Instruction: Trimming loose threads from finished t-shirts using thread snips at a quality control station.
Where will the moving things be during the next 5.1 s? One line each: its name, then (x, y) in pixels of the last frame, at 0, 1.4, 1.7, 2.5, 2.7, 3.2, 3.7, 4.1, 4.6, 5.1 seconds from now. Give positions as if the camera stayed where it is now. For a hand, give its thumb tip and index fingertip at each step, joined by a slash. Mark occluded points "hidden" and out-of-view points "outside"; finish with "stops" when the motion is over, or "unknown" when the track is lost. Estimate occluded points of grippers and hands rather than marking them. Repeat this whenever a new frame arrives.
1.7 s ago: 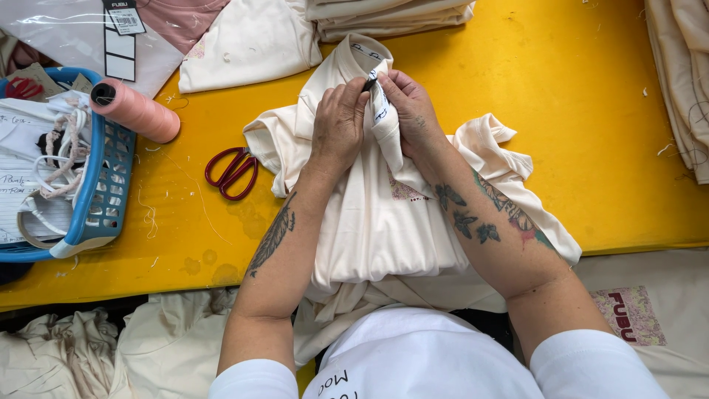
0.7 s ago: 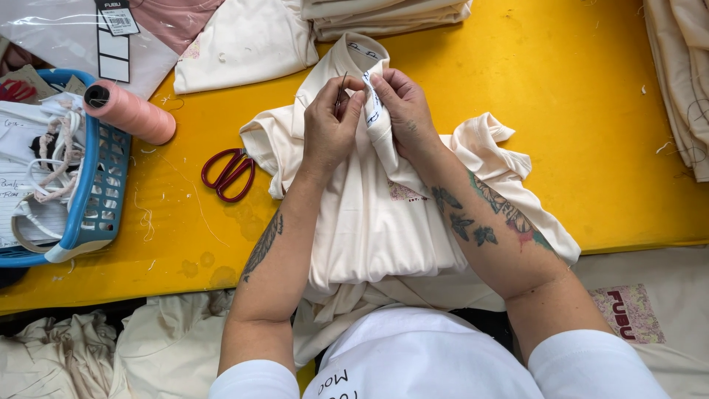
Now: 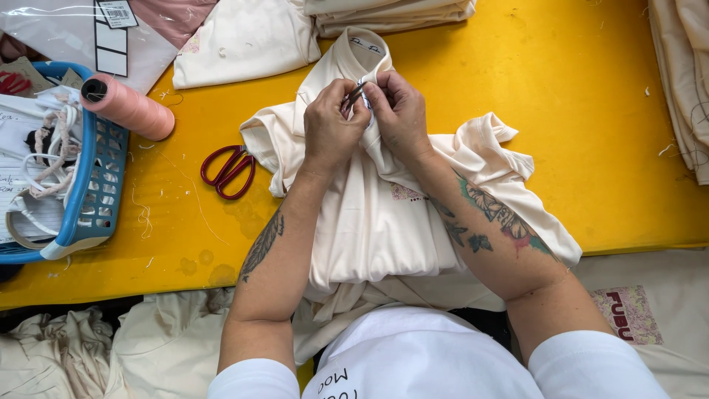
pink thread snips with black blades: (351, 99) (367, 89) (365, 88) (366, 88) (349, 84) (312, 82) (337, 99) (340, 81) (283, 91) (287, 86)
left hand: (356, 99)/(356, 96) (368, 97)/(365, 85) (366, 97)/(365, 83) (367, 95)/(366, 84) (364, 89)/(362, 82) (342, 80)/(344, 84) (353, 92)/(350, 95) (358, 81)/(350, 56) (317, 94)/(309, 85) (317, 81)/(320, 75)
right hand: (368, 86)/(367, 90) (381, 73)/(378, 76) (383, 72)/(379, 74) (382, 72)/(379, 76) (379, 72)/(375, 75) (371, 79)/(368, 86) (371, 79)/(371, 87) (368, 102)/(365, 115) (496, 35)/(480, 49) (503, 17)/(499, 40)

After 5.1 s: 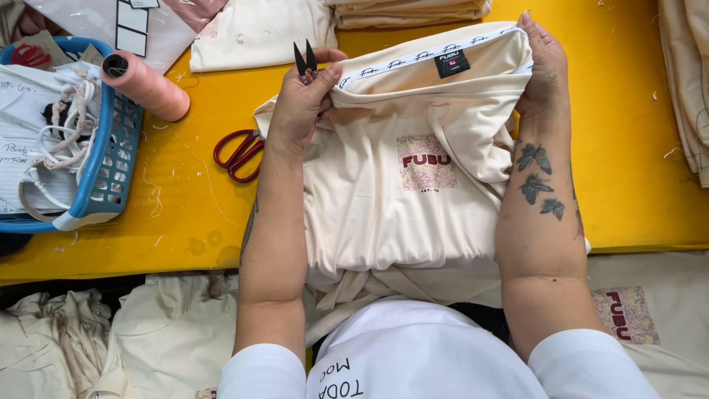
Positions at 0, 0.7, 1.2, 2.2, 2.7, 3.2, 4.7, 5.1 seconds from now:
cream FUBU t-shirt: (410, 191) (411, 193) (411, 193) (407, 195) (442, 195) (457, 185) (447, 185) (418, 192)
pink thread snips with black blades: (307, 72) (272, 66) (341, 85) (304, 70) (231, 96) stops
left hand: (339, 66)/(342, 61) (297, 46)/(297, 32) (362, 73)/(361, 72) (315, 63)/(316, 56) (349, 75)/(341, 53) (525, 103)/(506, 83) (315, 80)/(317, 68) (235, 119)/(230, 108)
right hand: (523, 14)/(516, 36) (513, 31)/(493, 63) (437, 69)/(439, 79) (408, 78)/(412, 46) (693, 54)/outside (640, 105)/(651, 102) (535, 51)/(547, 55) (422, 168)/(437, 164)

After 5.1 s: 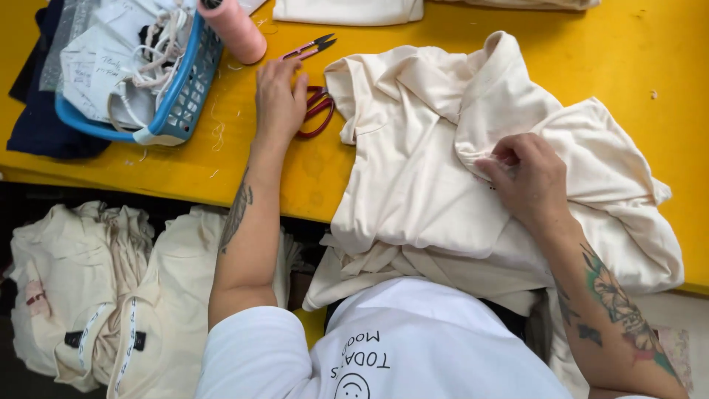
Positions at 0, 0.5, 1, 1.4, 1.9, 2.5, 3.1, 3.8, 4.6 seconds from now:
cream FUBU t-shirt: (471, 183) (487, 191) (482, 192) (484, 191) (493, 191) stops
pink thread snips with black blades: (306, 51) (311, 23) (470, 165) (473, 165) (481, 165) (488, 162) (498, 150) stops
left hand: (306, 74)/(304, 62) (315, 32)/(320, 22) (461, 172)/(481, 154) (464, 170)/(482, 154) (476, 173)/(490, 155) (484, 168)/(499, 152) (496, 159)/(511, 136) (493, 158)/(510, 144) (490, 154)/(510, 147)
right hand: (481, 159)/(499, 158) (488, 162)/(499, 166) (499, 160)/(503, 164) (502, 157)/(505, 160) (513, 163)/(505, 154) (511, 160)/(507, 158) (516, 155)/(507, 148) stops

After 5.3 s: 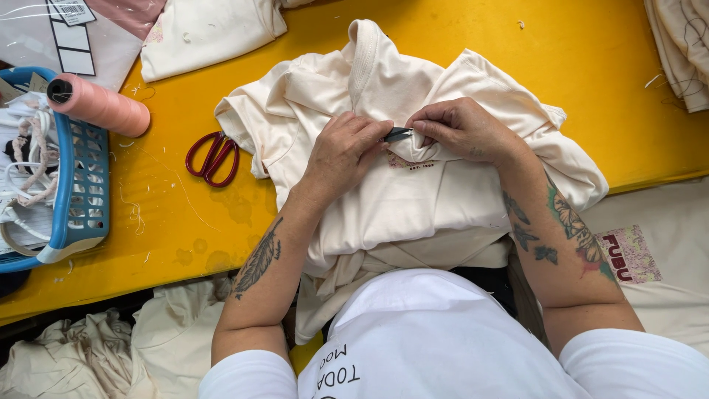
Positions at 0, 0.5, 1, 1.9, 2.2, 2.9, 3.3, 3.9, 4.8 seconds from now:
cream FUBU t-shirt: (410, 171) (410, 171) (411, 171) (410, 170) (410, 171) (410, 172) (398, 158) stops
pink thread snips with black blades: (392, 135) (393, 133) (389, 134) (386, 130) (384, 131) (383, 130) (345, 85) (354, 93) (359, 91)
left hand: (387, 140)/(395, 126) (382, 138)/(395, 124) (385, 140)/(393, 124) (381, 139)/(390, 120) (379, 138)/(389, 119) (393, 123)/(395, 122) (364, 78)/(364, 77) (378, 89)/(378, 87) (375, 86)/(371, 82)
right hand: (415, 125)/(404, 126) (412, 157)/(402, 116) (415, 147)/(404, 114) (415, 138)/(404, 115) (416, 134)/(406, 113) (404, 130)/(401, 108) (374, 88)/(376, 66) (388, 86)/(382, 61) (390, 76)/(392, 47)

